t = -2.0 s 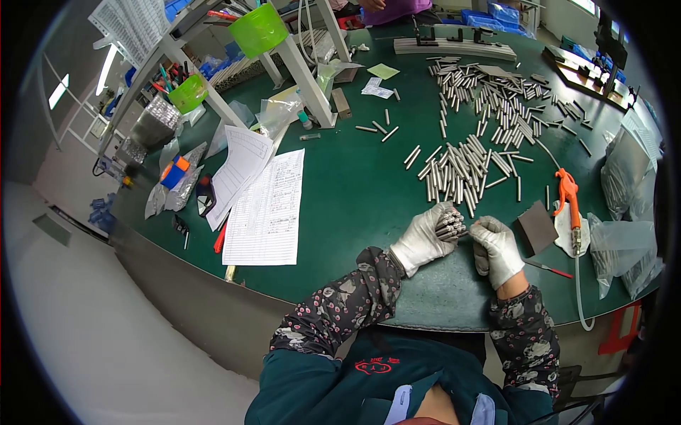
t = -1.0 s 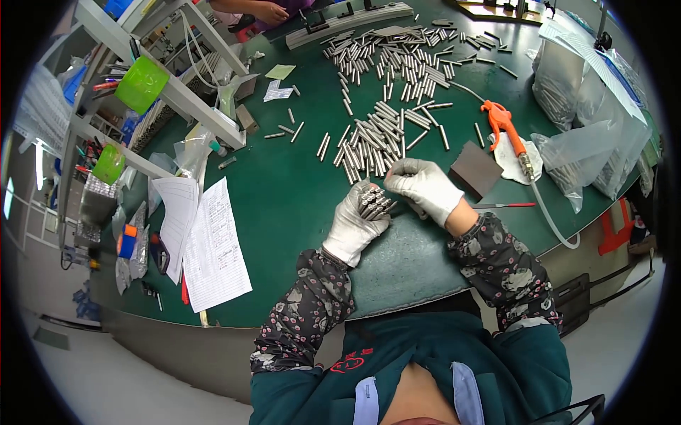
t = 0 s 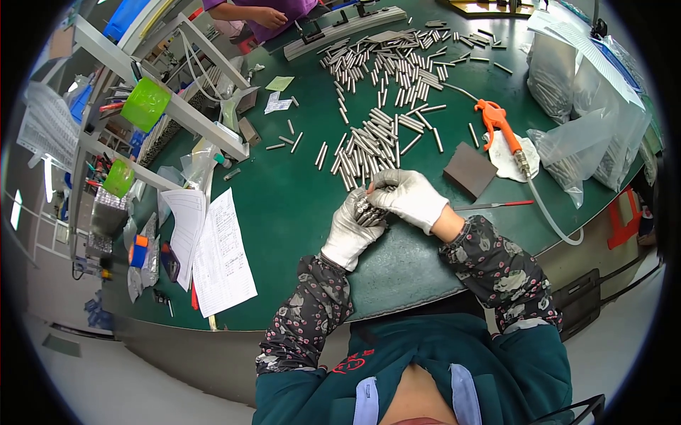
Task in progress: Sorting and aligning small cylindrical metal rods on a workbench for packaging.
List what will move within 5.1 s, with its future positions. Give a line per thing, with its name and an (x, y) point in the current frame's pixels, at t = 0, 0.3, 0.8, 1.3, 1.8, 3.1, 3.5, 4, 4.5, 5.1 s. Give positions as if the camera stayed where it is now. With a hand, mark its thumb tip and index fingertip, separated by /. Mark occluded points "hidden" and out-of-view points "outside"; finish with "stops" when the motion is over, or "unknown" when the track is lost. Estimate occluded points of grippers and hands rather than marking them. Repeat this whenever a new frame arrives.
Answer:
small handful of metal rods: hidden hidden hidden hidden hidden hidden hidden (396, 189) (421, 184) (417, 198)
right hand: (369, 198)/(369, 195) (370, 199)/(369, 195) (379, 201)/(374, 197) (379, 204)/(371, 197) (379, 206)/(371, 197) (381, 203)/(383, 202) (381, 201)/(382, 200) (383, 191)/(383, 189) (415, 155)/(411, 162) (399, 171)/(402, 169)

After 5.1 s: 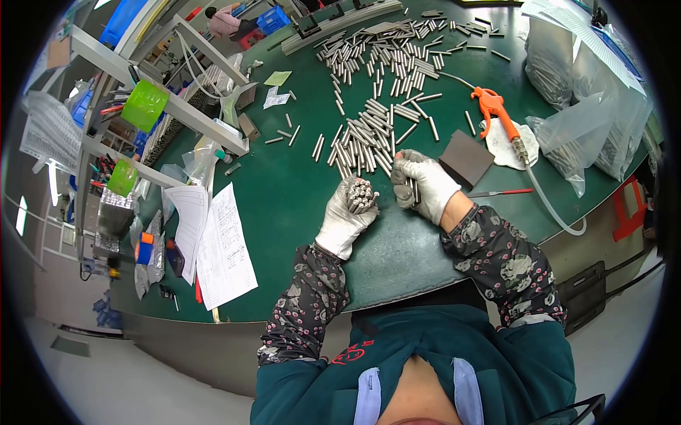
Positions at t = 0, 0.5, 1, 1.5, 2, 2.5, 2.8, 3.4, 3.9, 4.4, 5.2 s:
bundle of metal rods: (360, 197) (362, 200) (365, 203) (366, 201) (368, 201) (372, 205) (370, 206) (370, 203) (363, 194) stops
small handful of metal rods: (414, 188) hidden hidden hidden hidden (398, 180) (401, 178) (409, 174) (415, 171) (415, 175) hidden
right hand: (394, 162)/(397, 159) (375, 189)/(376, 189) (377, 195)/(375, 195) (377, 192)/(375, 193) (377, 192)/(377, 192) (380, 192)/(382, 189) (374, 198)/(366, 187) (371, 185)/(368, 177) (406, 144)/(407, 148) (402, 148)/(402, 149) (390, 164)/(390, 168)

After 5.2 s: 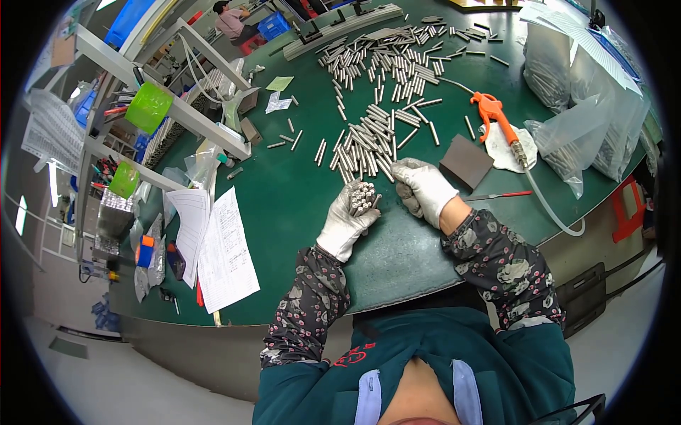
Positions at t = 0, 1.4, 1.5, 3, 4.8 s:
left hand: (379, 214)/(364, 181) (368, 204)/(362, 187) (367, 203)/(362, 188) (374, 206)/(363, 184) (372, 206)/(357, 181)
right hand: (392, 168)/(391, 172) (381, 195)/(378, 191) (381, 195)/(378, 191) (376, 190)/(378, 180) (398, 155)/(399, 154)

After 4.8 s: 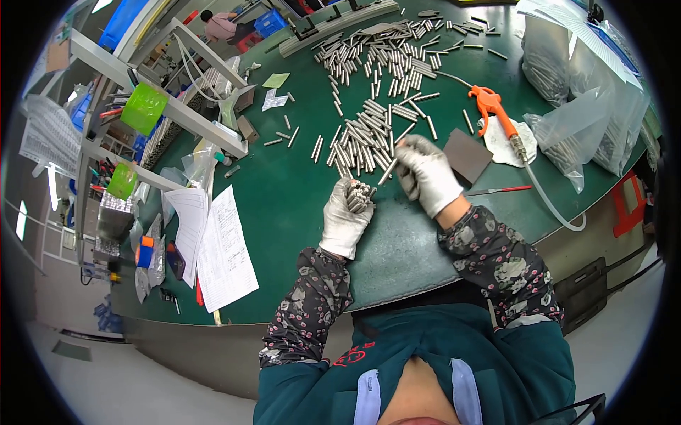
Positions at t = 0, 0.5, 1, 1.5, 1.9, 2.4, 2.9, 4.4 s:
bundle of metal rods: (359, 197) (348, 196) stops
small handful of metal rods: (392, 170) (414, 175) (410, 175) hidden hidden hidden hidden (435, 203)
right hand: (395, 151)/(396, 151) (403, 145)/(401, 150) (398, 148)/(401, 151) (392, 152)/(399, 158) (389, 153)/(396, 161) (386, 157)/(391, 164) (385, 153)/(386, 161) (429, 173)/(423, 177)

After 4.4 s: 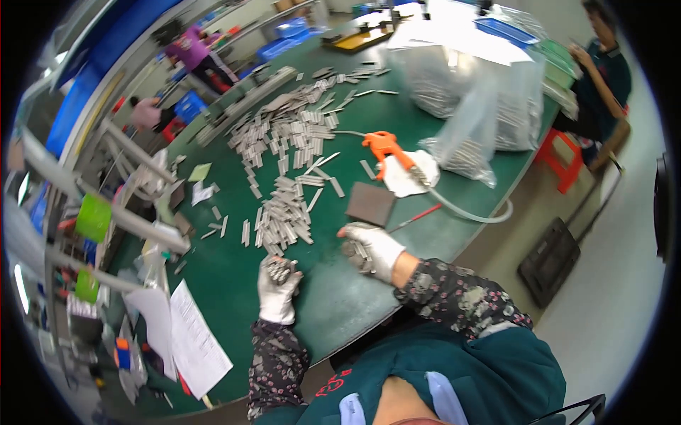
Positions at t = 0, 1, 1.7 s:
bundle of metal rods: (280, 271) (293, 263) (319, 206)
small handful of metal rods: (360, 253) (395, 246) hidden
left hand: (300, 274)/(280, 256) (315, 272)/(293, 253) (346, 214)/(319, 197)
right hand: (346, 229)/(342, 234) (383, 212)/(369, 220) (593, 160)/(587, 152)

